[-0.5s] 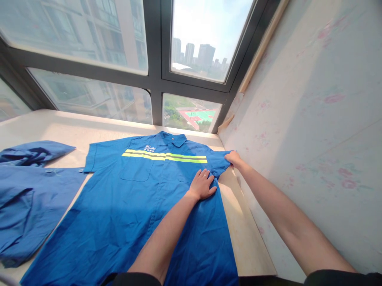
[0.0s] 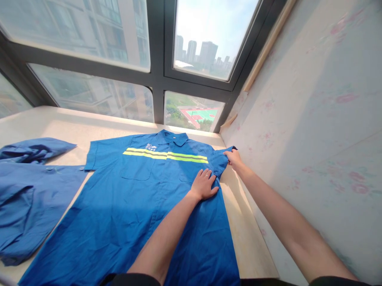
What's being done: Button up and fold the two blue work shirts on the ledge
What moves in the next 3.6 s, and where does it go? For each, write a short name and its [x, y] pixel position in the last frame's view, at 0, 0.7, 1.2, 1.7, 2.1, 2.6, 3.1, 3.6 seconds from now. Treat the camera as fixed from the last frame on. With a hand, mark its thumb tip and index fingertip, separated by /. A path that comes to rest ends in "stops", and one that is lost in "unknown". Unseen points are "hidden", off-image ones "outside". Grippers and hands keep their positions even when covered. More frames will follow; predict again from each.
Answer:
bright blue short-sleeved work shirt: [150, 207] [150, 206] [151, 205] [154, 204] [152, 203] [153, 200] stops
left hand: [218, 188]/[215, 177] [217, 179]/[214, 178] [201, 167]/[200, 166] [200, 163]/[198, 164] [196, 165]/[193, 167] [196, 156]/[192, 159] [189, 158]/[188, 160] [197, 157]/[197, 146]

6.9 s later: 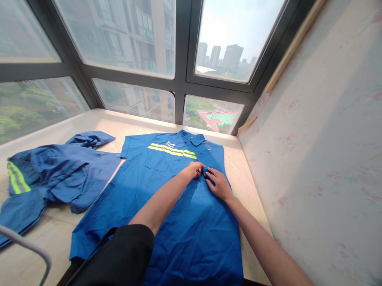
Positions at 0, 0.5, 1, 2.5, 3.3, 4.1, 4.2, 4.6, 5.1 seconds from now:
bright blue short-sleeved work shirt: [172, 199] [173, 198] [172, 197] [176, 186] [178, 183] [182, 186] [183, 185] [185, 180] [183, 178]
right hand: [208, 180]/[205, 172] [207, 182]/[202, 175] [208, 182]/[203, 176] [146, 165]/[142, 165] [153, 145]/[156, 143] [173, 136]/[165, 140] [169, 141]/[168, 143] [167, 152]/[172, 152] [169, 151]/[171, 154]

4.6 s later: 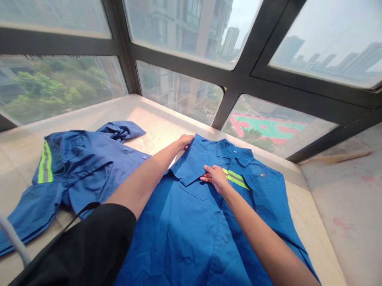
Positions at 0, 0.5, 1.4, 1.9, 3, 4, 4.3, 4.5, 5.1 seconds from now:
bright blue short-sleeved work shirt: [218, 213] [222, 211] [219, 224] [219, 228] [218, 226] [217, 243] [218, 236] [220, 238] [234, 246]
right hand: [201, 165]/[208, 168] [205, 165]/[208, 170] [204, 167]/[208, 168] [201, 169]/[206, 169] [193, 170]/[200, 161] [215, 213]/[218, 190] [216, 213]/[221, 194] [220, 209]/[223, 191] [224, 212]/[227, 195]

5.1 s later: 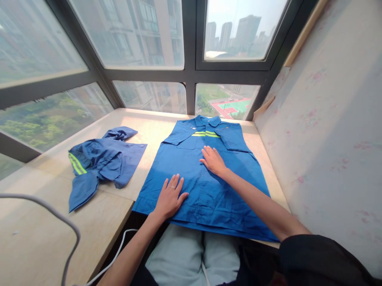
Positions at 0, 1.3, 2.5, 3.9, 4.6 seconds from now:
left hand: [186, 194]/[184, 179] [175, 188]/[178, 190] [177, 190]/[180, 189] [177, 190]/[181, 189] [183, 225]/[191, 209]
right hand: [200, 159]/[201, 151] [231, 199]/[226, 198] [232, 198]/[227, 196] [231, 198]/[227, 196] [222, 235]/[216, 209]

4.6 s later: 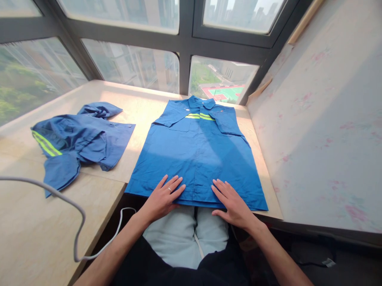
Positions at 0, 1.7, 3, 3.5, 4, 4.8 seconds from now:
bright blue short-sleeved work shirt: [198, 148] [194, 155] [198, 155] [191, 161] [196, 200] [201, 164]
left hand: [177, 203]/[186, 188] [97, 171]/[120, 161] [158, 131]/[150, 137] unknown
right hand: [214, 208]/[210, 187] [297, 181]/[282, 177] [235, 132]/[238, 141] [318, 217]/[303, 212] [291, 202]/[285, 201] [232, 126]/[232, 131]

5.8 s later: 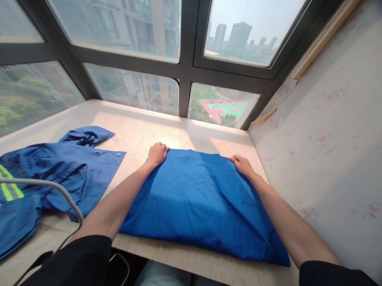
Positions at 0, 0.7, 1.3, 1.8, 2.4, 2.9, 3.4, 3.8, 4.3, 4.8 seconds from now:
bright blue short-sleeved work shirt: [199, 195] [195, 194] [198, 193] [198, 190] [195, 192] [191, 192] [191, 191] [190, 189] [189, 192] [188, 192]
left hand: [169, 149]/[166, 151] [196, 167]/[197, 158] [169, 160]/[163, 150] [159, 160]/[156, 151] [201, 193]/[193, 178] [186, 197]/[181, 181] [183, 196]/[179, 179] unknown
right hand: [231, 158]/[230, 163] [197, 168]/[198, 159] [230, 171]/[231, 162] [234, 171]/[233, 164] [226, 197]/[226, 180] [244, 208]/[240, 193] [258, 223]/[258, 222] [261, 223]/[263, 229] [263, 248]/[268, 251] [268, 251]/[271, 260]

